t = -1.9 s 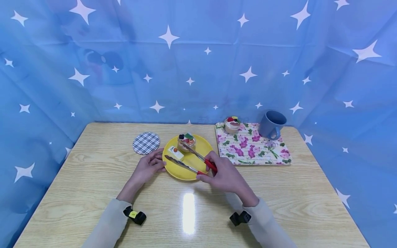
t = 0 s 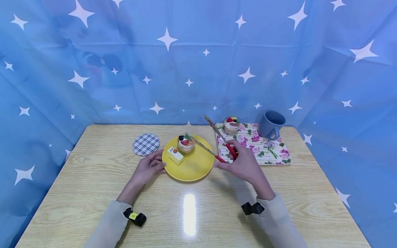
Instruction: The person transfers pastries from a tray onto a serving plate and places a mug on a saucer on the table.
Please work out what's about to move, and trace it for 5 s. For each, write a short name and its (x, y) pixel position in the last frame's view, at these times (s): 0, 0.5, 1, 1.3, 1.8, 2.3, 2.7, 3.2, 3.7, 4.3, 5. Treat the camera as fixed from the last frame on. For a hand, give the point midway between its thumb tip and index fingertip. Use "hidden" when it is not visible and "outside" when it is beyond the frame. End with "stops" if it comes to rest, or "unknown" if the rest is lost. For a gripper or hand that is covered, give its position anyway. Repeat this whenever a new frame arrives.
metal tongs with red handles: (221, 150) (227, 147) (234, 142) (239, 140) (243, 137) (246, 135) (246, 136) (247, 137) (247, 139) stops
right hand: (225, 155) (232, 150) (239, 145) (243, 142) (247, 140) (249, 142) (251, 142) (251, 139) (252, 140) (249, 144) (248, 146)

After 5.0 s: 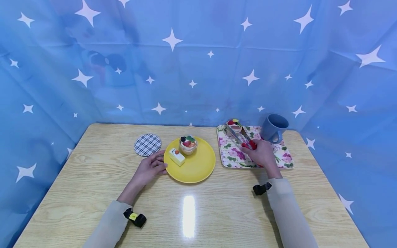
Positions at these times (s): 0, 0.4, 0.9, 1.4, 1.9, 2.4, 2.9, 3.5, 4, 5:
metal tongs with red handles: (247, 143) (247, 143) (248, 144) (248, 144) (248, 144) (247, 145) (246, 146) (245, 149) (242, 152) (236, 158)
round cream pastry with strawberry and yellow fruit topping: (234, 127) (234, 127) (234, 126) (235, 126) (235, 126) (234, 126) (232, 127) (230, 129) (225, 133) (217, 139)
right hand: (251, 149) (250, 148) (251, 147) (252, 145) (252, 147) (252, 148) (250, 150) (248, 152) (246, 155) (241, 161)

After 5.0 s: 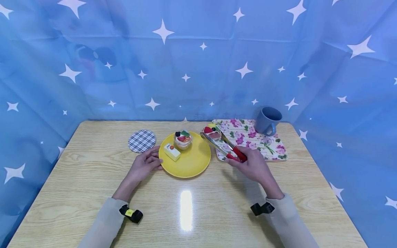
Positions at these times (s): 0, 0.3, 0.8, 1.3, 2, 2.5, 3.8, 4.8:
metal tongs with red handles: (231, 152) (228, 154) (223, 159) (219, 163) (216, 170) (217, 169) (220, 166) (237, 160)
round cream pastry with strawberry and yellow fruit topping: (212, 134) (208, 137) (202, 142) (199, 147) (195, 156) stops
right hand: (236, 155) (232, 157) (226, 164) (223, 170) (219, 173) (220, 173) (224, 174) (241, 163)

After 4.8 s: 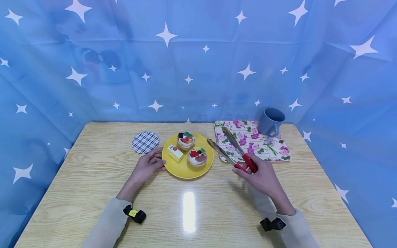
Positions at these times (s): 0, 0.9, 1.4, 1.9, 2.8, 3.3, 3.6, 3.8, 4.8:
metal tongs with red handles: (240, 161) (259, 162) (270, 165) (277, 168) (285, 173) (287, 174) (286, 175) stops
right hand: (243, 163) (264, 163) (275, 166) (282, 168) (291, 174) (294, 176) (291, 177) (291, 178) (291, 173)

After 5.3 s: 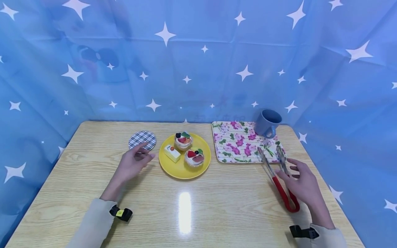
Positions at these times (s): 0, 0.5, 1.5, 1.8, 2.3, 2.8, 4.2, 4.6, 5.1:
left hand: (155, 149) (143, 144) stops
right hand: (287, 165) (287, 155) (288, 139) (289, 133) (284, 129) (280, 128) (276, 130) (278, 130) (281, 128)

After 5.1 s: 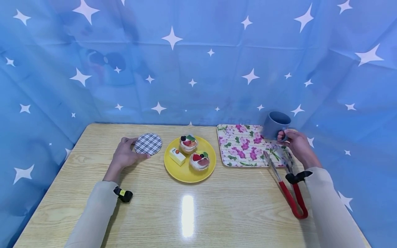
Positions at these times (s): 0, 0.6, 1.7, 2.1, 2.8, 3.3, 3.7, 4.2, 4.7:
blue mug: (277, 125) (275, 122) (266, 121) (260, 121) (250, 120) (242, 119) (235, 120) (227, 119) (217, 117)
right hand: (288, 131) (287, 129) (277, 131) (273, 131) (264, 131) (256, 131) (249, 132) (240, 130) (231, 129)

